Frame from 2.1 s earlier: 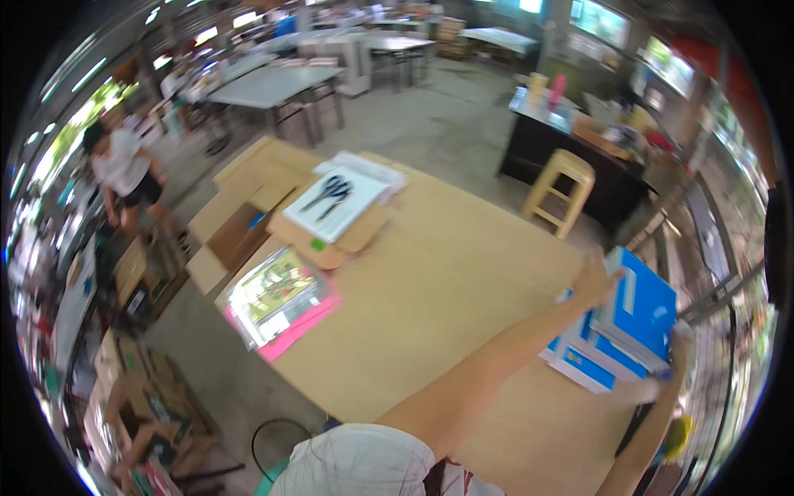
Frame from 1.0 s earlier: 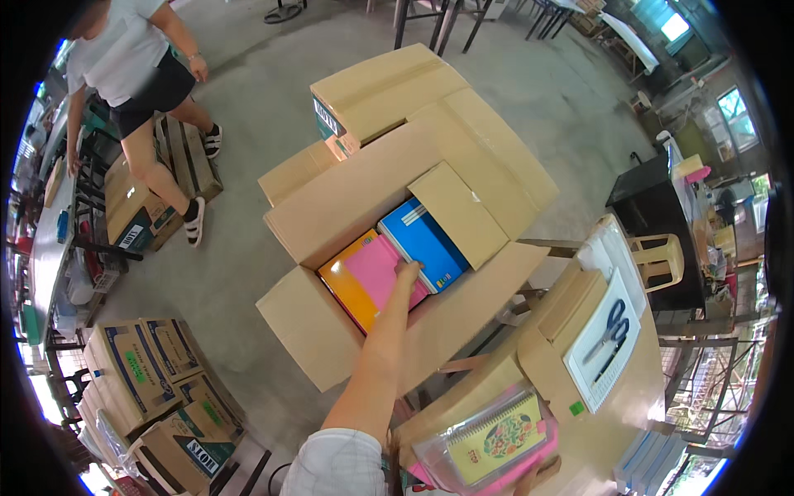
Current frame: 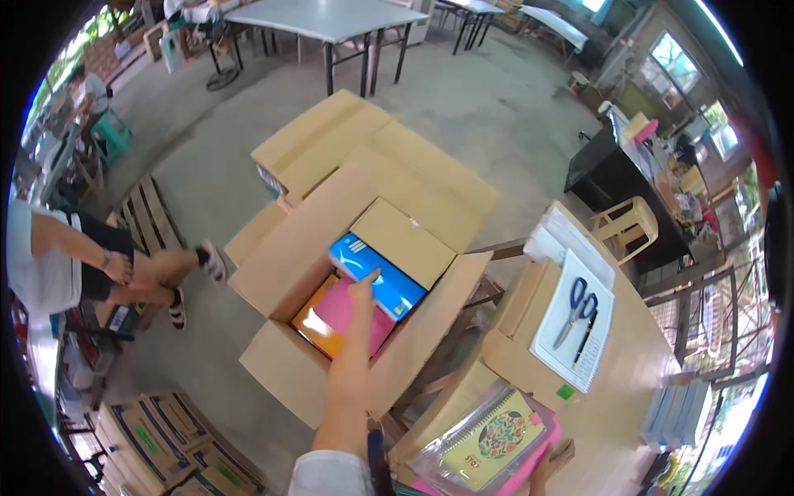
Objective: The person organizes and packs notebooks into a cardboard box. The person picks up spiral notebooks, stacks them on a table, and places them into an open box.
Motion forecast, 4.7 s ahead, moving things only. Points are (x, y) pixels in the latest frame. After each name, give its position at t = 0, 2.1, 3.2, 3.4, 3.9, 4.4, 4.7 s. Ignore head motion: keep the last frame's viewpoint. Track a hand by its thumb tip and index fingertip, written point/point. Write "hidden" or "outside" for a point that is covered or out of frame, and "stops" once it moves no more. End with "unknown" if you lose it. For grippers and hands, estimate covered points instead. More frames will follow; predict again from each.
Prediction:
stack of blue spiral notebooks: (377, 275) (707, 412) stops
bunch of pink paper sheets: (351, 315) (351, 315) (362, 294) (364, 297) (412, 364) (571, 473) (573, 485)
left hand: (376, 269)/(366, 268) (660, 465)/(671, 463) (352, 288)/(332, 272) (353, 289)/(333, 274) (352, 356)/(333, 342) (552, 476)/(547, 472) (566, 477)/(565, 469)

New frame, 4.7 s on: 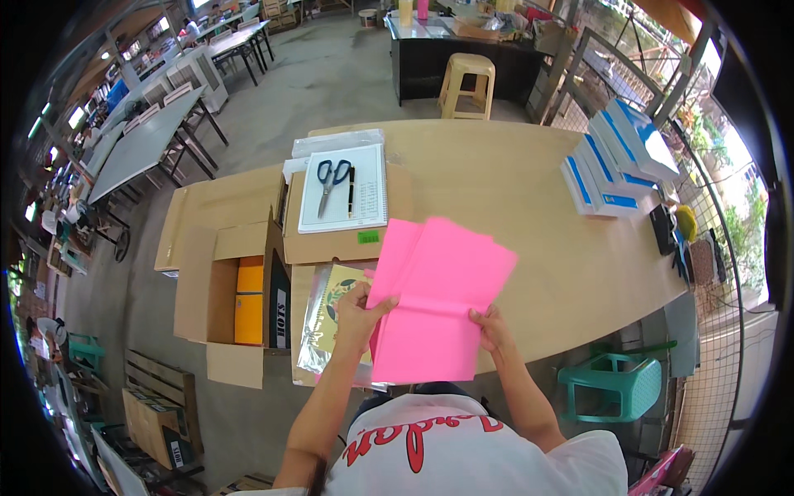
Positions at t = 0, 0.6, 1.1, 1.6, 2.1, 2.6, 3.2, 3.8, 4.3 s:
bunch of pink paper sheets: (434, 304) (499, 323) (535, 337) (557, 402) (566, 445) (564, 470) (565, 473) (626, 435) (648, 399)
left hand: (392, 299)/(386, 292) (450, 339)/(434, 316) (494, 315)/(498, 304) (547, 389)/(535, 382) (558, 423)/(551, 415) (563, 462)/(569, 456) (574, 452)/(584, 446) (635, 422)/(656, 401) (643, 380)/(658, 346)
right hand: (473, 313)/(470, 299) (526, 332)/(530, 318) (549, 355)/(554, 349) (547, 425)/(555, 419) (541, 467)/(549, 460) (540, 477)/(549, 471) (542, 481)/(551, 478) (594, 451)/(602, 446) (626, 421)/(635, 413)

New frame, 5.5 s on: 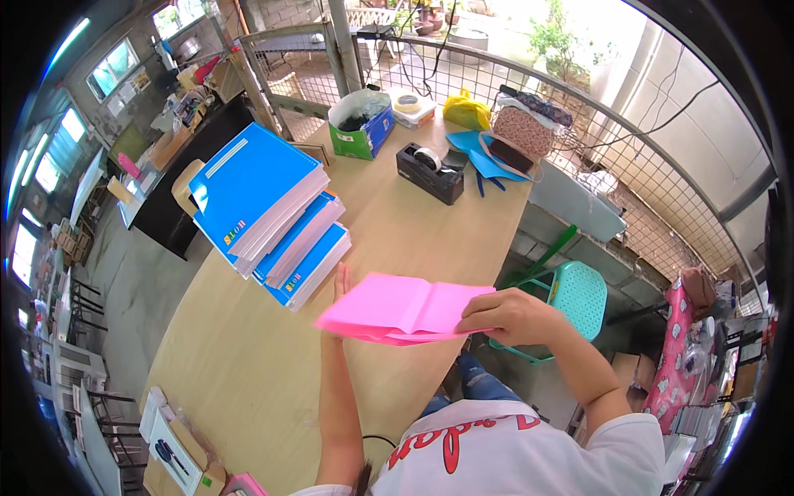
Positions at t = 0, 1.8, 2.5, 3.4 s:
bunch of pink paper sheets: (409, 309) (533, 229) (517, 205) (586, 240)
blue paper sheet: (481, 155) (481, 155) (475, 187) (541, 236)
left hand: (361, 299)/(352, 270) (479, 202)/(465, 195) (496, 224)/(490, 225) (520, 185)/(507, 155)
right hand: (485, 321)/(461, 321) (563, 238)/(559, 230) (531, 216)/(527, 217) (615, 235)/(608, 229)

